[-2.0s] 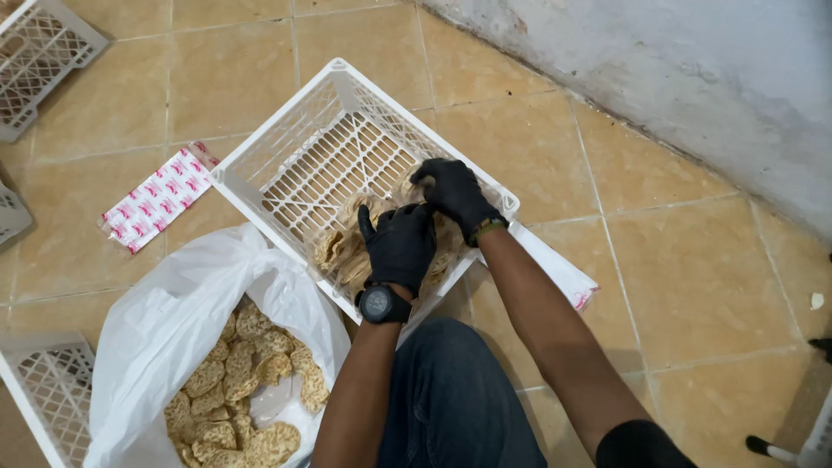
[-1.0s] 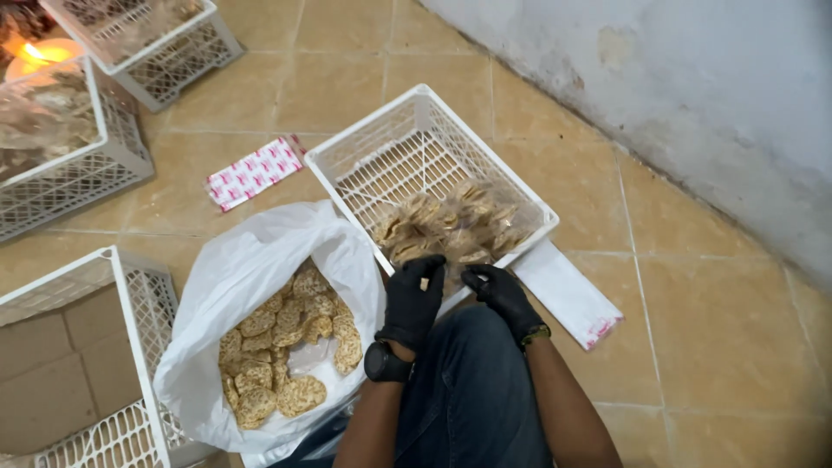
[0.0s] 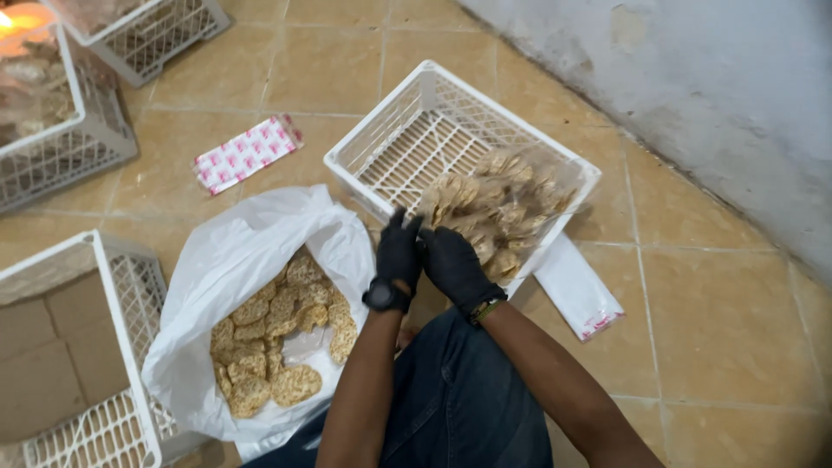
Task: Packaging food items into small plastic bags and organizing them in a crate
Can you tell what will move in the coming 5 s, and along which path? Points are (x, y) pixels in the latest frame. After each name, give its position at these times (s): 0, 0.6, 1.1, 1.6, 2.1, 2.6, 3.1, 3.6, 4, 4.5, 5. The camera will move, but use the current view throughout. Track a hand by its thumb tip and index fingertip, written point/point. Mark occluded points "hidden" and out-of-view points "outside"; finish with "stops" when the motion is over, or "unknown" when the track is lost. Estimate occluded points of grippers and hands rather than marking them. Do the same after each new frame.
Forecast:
white plastic crate of packed chips: (462, 185) (490, 185) (490, 186) (506, 172) (509, 168) (511, 167) (490, 165) (487, 169) (480, 182) (480, 196) (501, 185)
left hand: (420, 244)/(421, 217) (440, 233)/(441, 222) (437, 238)/(432, 219) (467, 252)/(471, 239) (468, 267)/(469, 265) (452, 252)/(455, 248) (454, 266)/(456, 241) (467, 268)/(454, 253) (449, 278)/(439, 266) (424, 293)/(420, 276) (366, 291)/(359, 283)
right hand: (419, 245)/(420, 230) (436, 251)/(443, 237) (436, 244)/(449, 227) (474, 233)/(498, 227) (474, 241)/(491, 245) (474, 237)/(505, 222) (479, 230)/(485, 214) (467, 247)/(467, 238) (461, 261)/(471, 254) (457, 255)/(469, 246) (358, 274)/(358, 263)

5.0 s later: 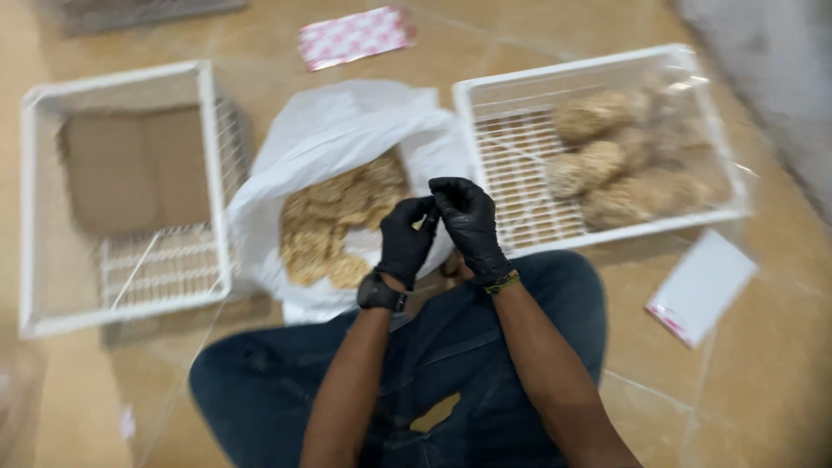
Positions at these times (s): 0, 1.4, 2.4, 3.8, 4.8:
large white plastic bag of chips: (348, 198) (348, 198) (348, 198) (341, 177) (345, 179)
left hand: (437, 212)/(432, 201) (334, 247)/(330, 238) (343, 246)/(335, 232) (332, 135)/(329, 133) (332, 142)/(309, 109)
right hand: (433, 193)/(437, 181) (380, 276)/(379, 257) (360, 248)/(354, 240) (360, 179)/(353, 160) (377, 151)/(371, 136)

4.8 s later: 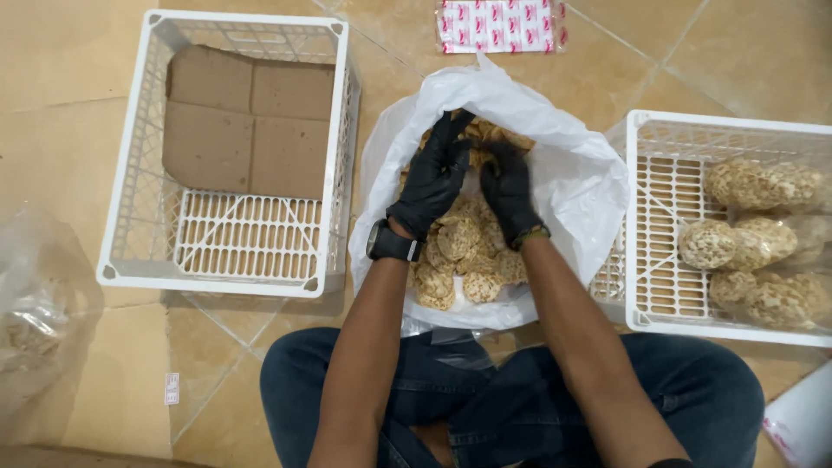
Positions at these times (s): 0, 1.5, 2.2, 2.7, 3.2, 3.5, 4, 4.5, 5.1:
large white plastic bag of chips: (481, 199) (470, 191) (471, 201) (474, 212) (475, 212) (476, 217) (471, 218) stops
left hand: (468, 149)/(455, 107) (449, 75)/(417, 55) (383, 144)/(398, 98) (386, 143)/(404, 121) (443, 155)/(422, 90) (447, 129)/(454, 113) (482, 115)/(484, 88) (477, 156)/(479, 92) (444, 173)/(435, 110)
right hand: (487, 159)/(486, 141) (479, 134)/(470, 122) (513, 126)/(526, 97) (573, 130)/(543, 111) (522, 139)/(507, 119) (525, 108)/(511, 102) (484, 112)/(492, 112) (496, 139)/(484, 110) (486, 137)/(495, 123)

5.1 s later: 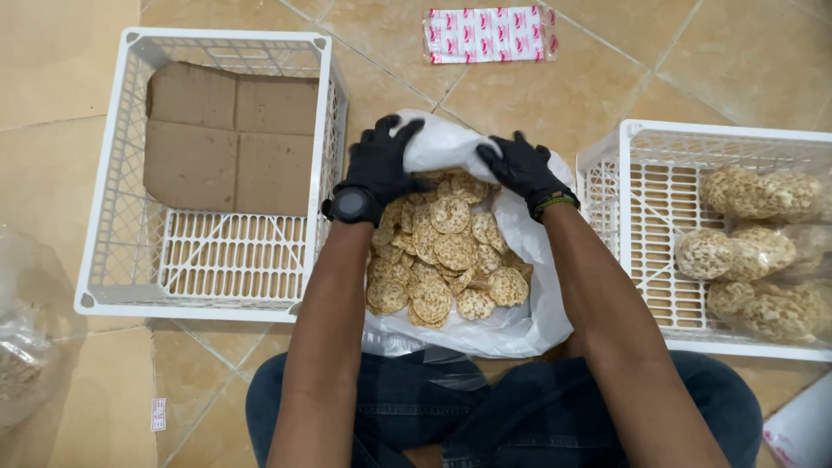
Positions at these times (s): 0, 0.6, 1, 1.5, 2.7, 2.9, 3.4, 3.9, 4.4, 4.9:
large white plastic bag of chips: (462, 237) (467, 238) (466, 238) (470, 242) (452, 229) (455, 231) (462, 208) (456, 216) stops
left hand: (431, 186)/(421, 122) (409, 153)/(398, 140) (404, 145)/(389, 131) (389, 144)/(371, 140) (404, 153)/(393, 125) (424, 225)/(409, 226) (442, 313)/(433, 290) (449, 323)/(436, 337) (459, 334)/(453, 325) (456, 331)/(450, 325)
right hand: (474, 149)/(484, 133) (495, 157)/(484, 133) (479, 143)/(463, 131) (486, 214)/(497, 152) (543, 162)/(556, 113) (468, 248)/(464, 230) (452, 301)/(448, 264) (472, 316)/(476, 319) (470, 307)/(491, 278) (462, 321)/(490, 282)

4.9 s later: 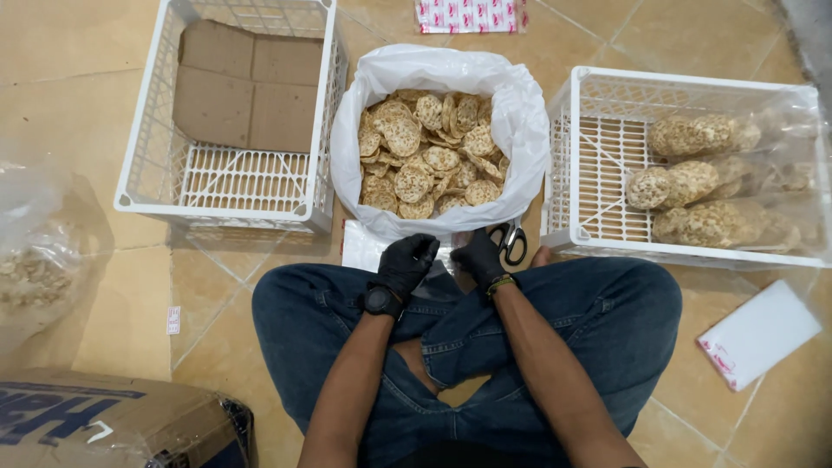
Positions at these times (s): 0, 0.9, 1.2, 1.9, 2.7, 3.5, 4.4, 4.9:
left hand: (438, 244)/(434, 241) (405, 215)/(380, 209) (385, 213)/(367, 211) (444, 243)/(436, 240) (438, 220)/(441, 232) (418, 216)/(400, 222) (445, 246)/(433, 240) (436, 246)/(434, 239)
right hand: (446, 250)/(471, 220) (477, 207)/(482, 217) (490, 196)/(481, 193) (441, 242)/(439, 237) (458, 200)/(460, 198) (464, 213)/(469, 216) (439, 248)/(439, 242) (434, 256)/(436, 247)

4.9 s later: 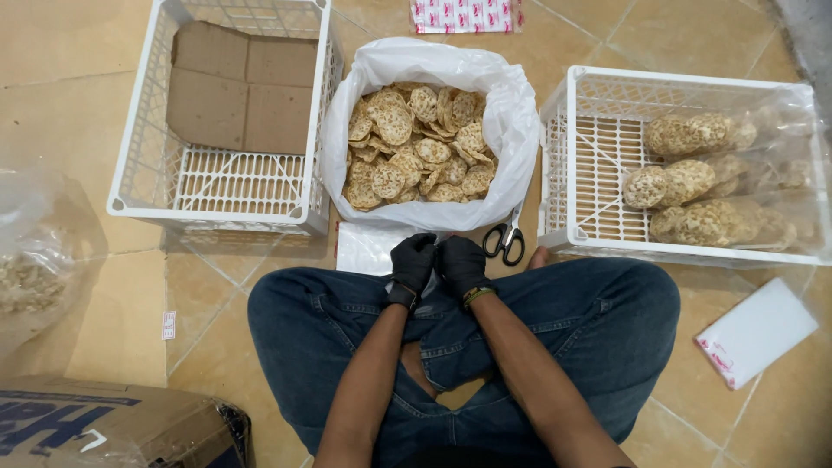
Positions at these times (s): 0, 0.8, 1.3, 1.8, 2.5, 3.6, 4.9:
small clear plastic bag: (437, 278) (442, 271) (457, 244) (451, 208) (450, 200) (400, 206) (408, 214)
left hand: (435, 240)/(434, 234) (429, 242)/(428, 232) (431, 239)/(428, 234) (419, 225)/(418, 213) (427, 254)/(425, 241) (362, 204)/(366, 194) (385, 208)/(388, 203)
right hand: (433, 251)/(436, 241) (431, 234)/(438, 233) (479, 194)/(484, 189) (518, 188)/(505, 194) (494, 173)/(479, 186) (441, 234)/(451, 195) (448, 198)/(450, 192)

